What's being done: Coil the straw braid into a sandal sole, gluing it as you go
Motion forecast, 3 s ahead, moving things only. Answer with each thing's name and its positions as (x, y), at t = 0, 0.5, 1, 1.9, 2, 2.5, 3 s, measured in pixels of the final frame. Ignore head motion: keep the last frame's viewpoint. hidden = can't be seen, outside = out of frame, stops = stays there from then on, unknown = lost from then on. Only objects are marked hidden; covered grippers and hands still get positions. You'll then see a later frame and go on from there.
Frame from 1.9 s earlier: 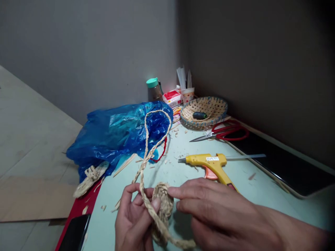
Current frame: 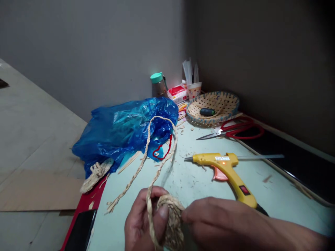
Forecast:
coiled straw sole with trailing braid: hidden (180, 225) (182, 222) (178, 233) (175, 231) (176, 210) (167, 195)

